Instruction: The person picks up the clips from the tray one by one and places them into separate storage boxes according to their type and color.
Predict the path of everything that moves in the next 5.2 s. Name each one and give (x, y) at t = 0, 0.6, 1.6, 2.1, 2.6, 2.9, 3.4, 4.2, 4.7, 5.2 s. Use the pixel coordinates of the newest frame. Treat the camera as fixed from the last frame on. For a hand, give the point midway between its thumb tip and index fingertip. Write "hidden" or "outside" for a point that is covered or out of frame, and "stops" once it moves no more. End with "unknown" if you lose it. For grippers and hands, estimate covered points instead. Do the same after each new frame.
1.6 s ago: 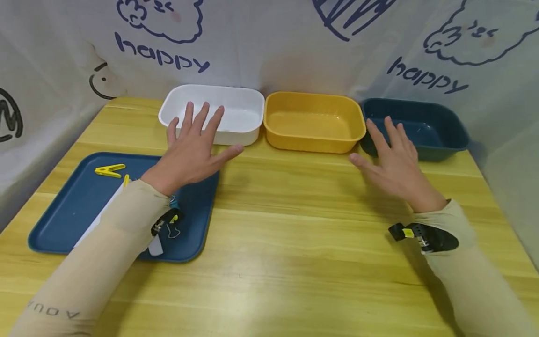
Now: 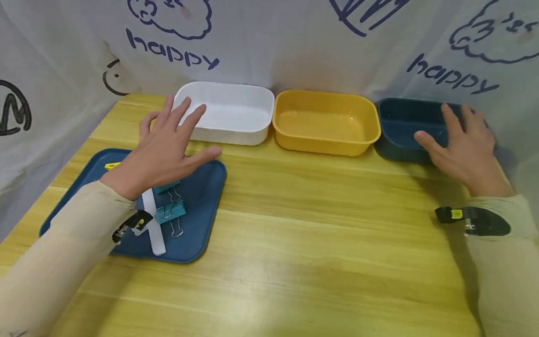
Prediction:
blue plastic tray: (136, 204) (136, 204) (136, 204) (136, 204) (136, 204) (136, 204) (133, 203) (135, 203) (144, 204) (160, 205)
left hand: (213, 131) (181, 138) (130, 142) (120, 149) (112, 158) (106, 165) (96, 171) (92, 173) (100, 176) (114, 174)
right hand: (424, 119) (388, 122) (288, 151) (255, 171) (237, 186) (229, 193) (218, 191) (222, 189) (231, 191) (246, 192)

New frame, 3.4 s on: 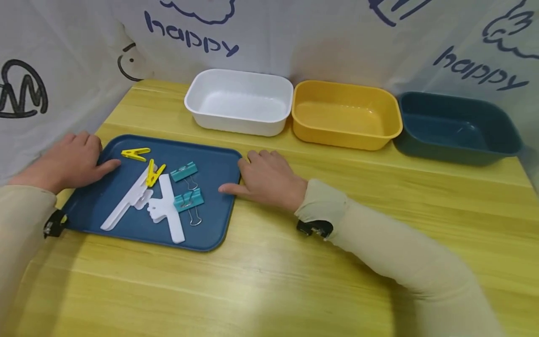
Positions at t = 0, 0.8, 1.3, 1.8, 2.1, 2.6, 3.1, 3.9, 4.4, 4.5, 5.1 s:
blue plastic tray: (155, 192) (156, 192) (164, 193) (180, 193) (192, 193) (210, 193) (229, 193) (256, 195) (272, 198) (275, 198) (294, 197)
left hand: (112, 159) (108, 160) (116, 164) (130, 162) (140, 162) (156, 163) (173, 166) (196, 168) (210, 170) (213, 170) (229, 170)
right hand: (236, 182) (240, 181) (248, 183) (263, 184) (274, 183) (289, 182) (305, 183) (329, 186) (344, 188) (347, 188) (363, 188)

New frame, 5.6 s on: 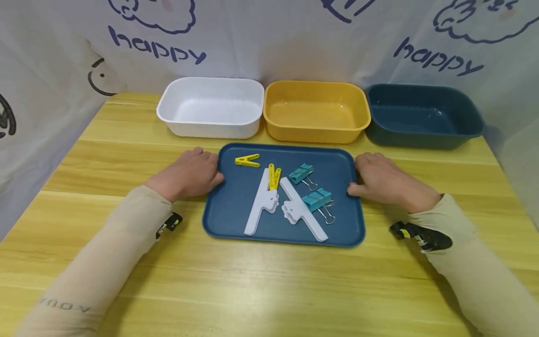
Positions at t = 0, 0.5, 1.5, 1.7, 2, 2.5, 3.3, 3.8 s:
blue plastic tray: (285, 194) (292, 192) (296, 191) stops
left hand: (218, 172) (225, 171) (229, 171) (229, 173) (228, 174) (227, 174) (224, 138) (209, 106)
right hand: (348, 179) (354, 177) stops

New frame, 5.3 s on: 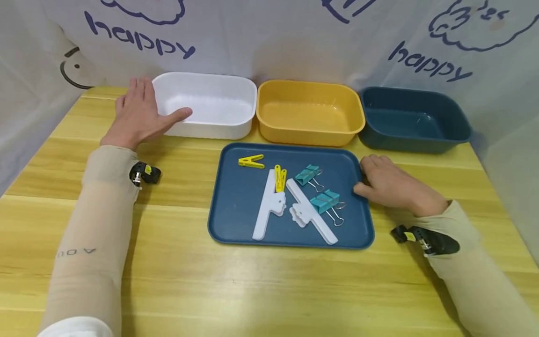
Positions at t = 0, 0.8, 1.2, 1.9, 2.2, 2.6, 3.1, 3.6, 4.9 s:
right hand: (353, 179) (352, 179) (352, 179) (354, 178) (352, 173) (338, 181) (322, 200) (314, 212) (311, 220)

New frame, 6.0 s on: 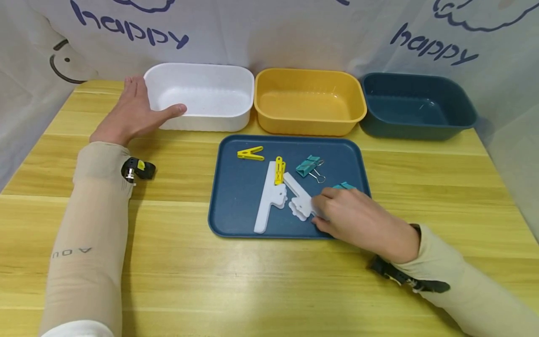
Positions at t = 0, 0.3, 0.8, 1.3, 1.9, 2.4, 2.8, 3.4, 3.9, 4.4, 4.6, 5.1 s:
large white bag clip: (306, 203) (305, 203) (306, 204) (309, 203) (311, 203) (311, 200) (311, 197) (311, 196) (310, 194) (307, 192) (305, 192) (302, 193)
right hand: (312, 214) (313, 213) (314, 211) (319, 209) (318, 202) (320, 200) (320, 199) (320, 197) (319, 196) (315, 194) (312, 193) (309, 195)

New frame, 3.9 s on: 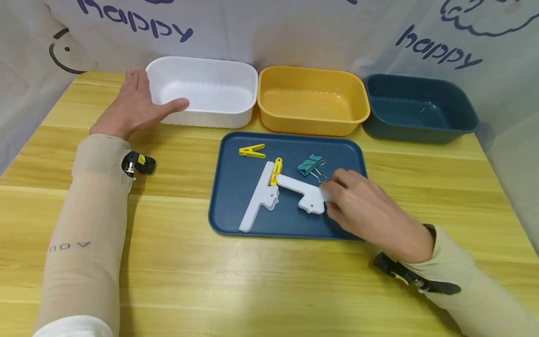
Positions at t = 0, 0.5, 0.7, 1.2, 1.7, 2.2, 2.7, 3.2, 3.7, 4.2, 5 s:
large white bag clip: (312, 194) (309, 192) (307, 191) (304, 192) (303, 190) (298, 176) (288, 162) (281, 152) (277, 137) (277, 126) (266, 114)
right hand: (321, 196) (317, 193) (314, 192) (311, 194) (309, 193) (306, 181) (297, 170) (289, 158) (286, 146) (285, 135) (275, 124)

